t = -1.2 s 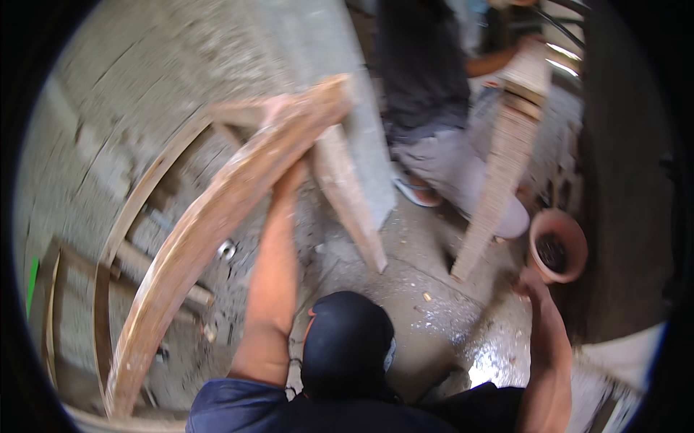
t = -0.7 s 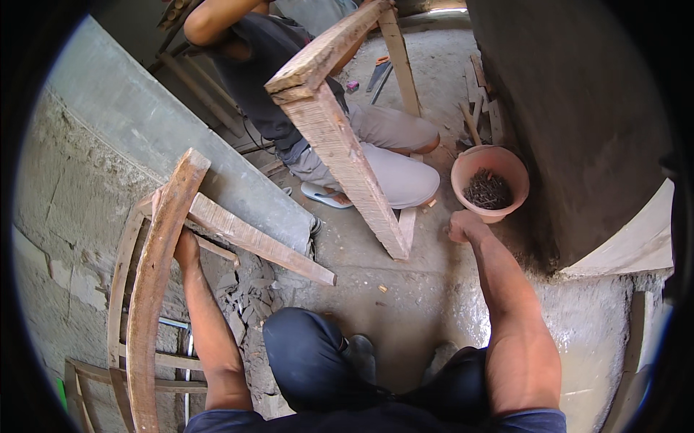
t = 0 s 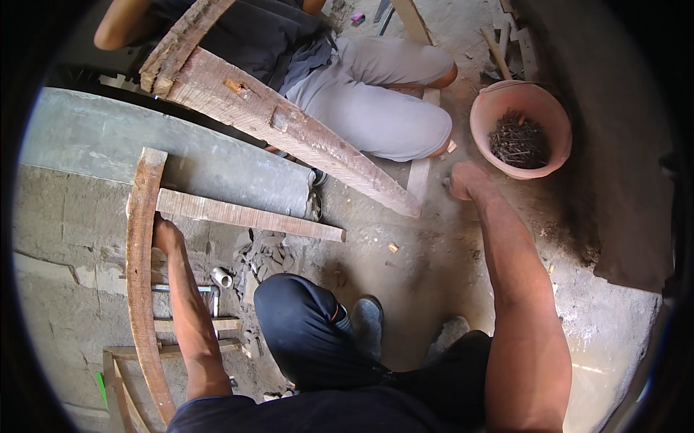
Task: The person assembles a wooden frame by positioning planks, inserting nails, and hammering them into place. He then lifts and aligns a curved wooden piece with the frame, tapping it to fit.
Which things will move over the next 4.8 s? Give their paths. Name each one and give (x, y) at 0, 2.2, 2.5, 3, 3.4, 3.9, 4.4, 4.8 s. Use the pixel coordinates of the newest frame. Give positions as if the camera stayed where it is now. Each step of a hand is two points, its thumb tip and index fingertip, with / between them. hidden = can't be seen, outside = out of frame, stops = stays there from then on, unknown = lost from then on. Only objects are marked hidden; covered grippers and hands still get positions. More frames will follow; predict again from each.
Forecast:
hatchet with orange handle: hidden (279, 153) (275, 154) (266, 138) (258, 166) (197, 299) (86, 224) (129, 184)
left hand: (158, 212)/(151, 204) (155, 196)/(152, 196) (157, 198)/(155, 197) (150, 214)/(143, 208) (160, 203)/(149, 202) (254, 370)/(261, 322) (48, 254)/(79, 232) (170, 308)/(182, 301)
right hand: (460, 185)/(459, 183) (301, 158)/(300, 156) (286, 154)/(290, 153) (258, 134)/(258, 127) (255, 155)/(260, 145) (139, 271)/(156, 260) (97, 311)/(106, 294) (121, 215)/(130, 193)

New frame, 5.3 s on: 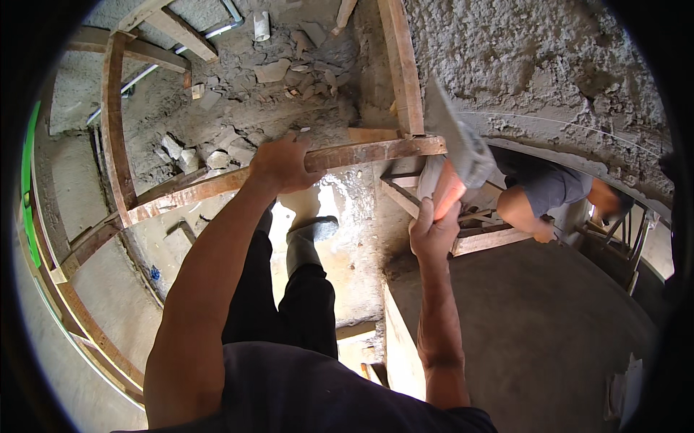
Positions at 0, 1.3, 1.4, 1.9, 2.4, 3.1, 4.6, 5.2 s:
hatchet with orange handle: (448, 186) (421, 161) (429, 164) (435, 151) (435, 144) (430, 141) (418, 156) (419, 151)
right hand: (421, 194)/(435, 190) (421, 186)/(433, 187) (426, 188)/(438, 190) (433, 182)/(445, 184) (437, 179)/(450, 179) (437, 175)/(449, 177) (419, 188)/(424, 196) (423, 181)/(436, 183)

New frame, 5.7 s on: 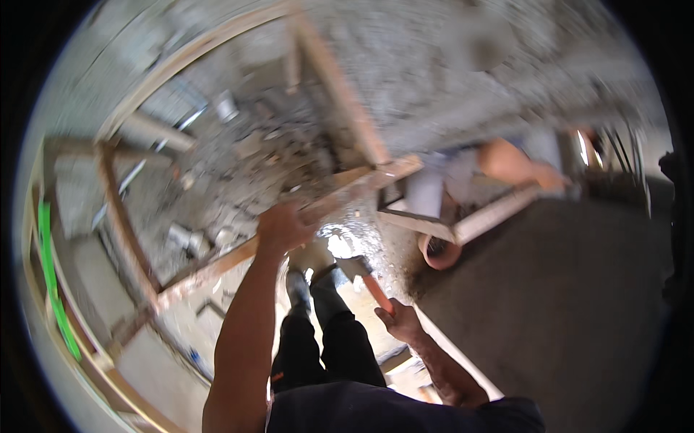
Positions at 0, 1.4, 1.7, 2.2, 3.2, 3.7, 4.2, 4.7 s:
hatchet with orange handle: (375, 290) (389, 272) (406, 263) (425, 271) (418, 271) stops
left hand: (319, 227)/(296, 210) (314, 213)/(301, 191) (310, 218)/(303, 197) (330, 227)/(314, 201) (328, 215)/(314, 195) (327, 215)/(318, 191) (327, 215)/(314, 193) (321, 214)/(309, 191)
right hand: (376, 311)/(389, 310) (398, 294)/(400, 289) (416, 281)/(417, 276) (428, 271)/(432, 267) (330, 231)/(328, 231) (329, 230)/(326, 230) (326, 232)/(325, 230) (321, 233)/(320, 230)

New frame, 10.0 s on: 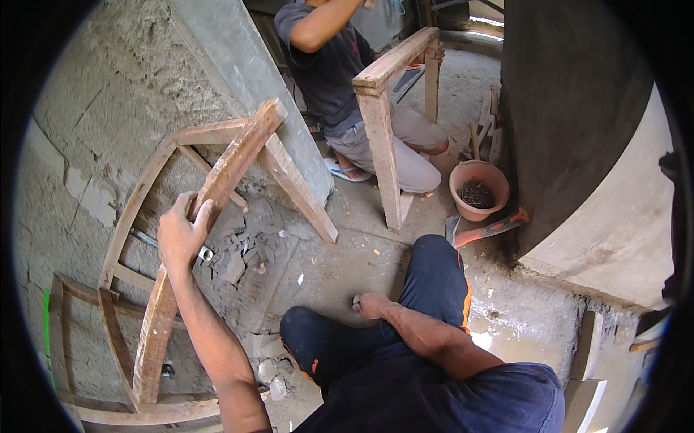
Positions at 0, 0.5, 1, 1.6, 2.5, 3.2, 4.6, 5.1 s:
right hand: (356, 309)/(356, 306) (357, 310)/(357, 307) (355, 310)/(357, 308) (356, 311)/(355, 308) (360, 309)/(360, 305) (418, 82)/(467, 62) (414, 142)/(454, 126) (367, 303)/(370, 297)

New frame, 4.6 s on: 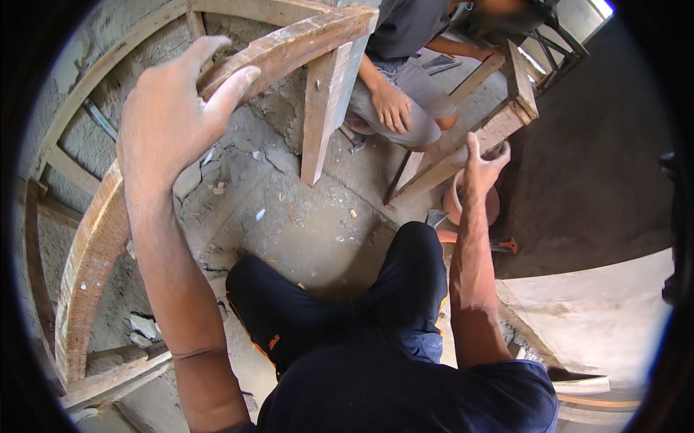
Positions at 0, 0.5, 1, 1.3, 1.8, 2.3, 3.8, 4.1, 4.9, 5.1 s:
hatchet with orange handle: (460, 238) (460, 238) (460, 238) (460, 238) (460, 238) (460, 238) (460, 238) (466, 239) (430, 174) (420, 156)
left hand: (245, 76)/(221, 46) (235, 76)/(214, 49) (236, 74)/(212, 52) (233, 77)/(204, 62) (227, 75)/(204, 57) (227, 75)/(203, 57) (225, 75)/(204, 54) (231, 72)/(206, 51) (241, 89)/(216, 68) (243, 111)/(217, 60)
right hand: (469, 136)/(503, 144) (329, 265)/(333, 259) (323, 266)/(326, 258) (323, 264)/(324, 256) (320, 266)/(322, 258) (319, 267)/(321, 258) (349, 230)/(349, 229) (432, 220)/(434, 216) (435, 203)/(439, 195) (386, 158)/(387, 157)

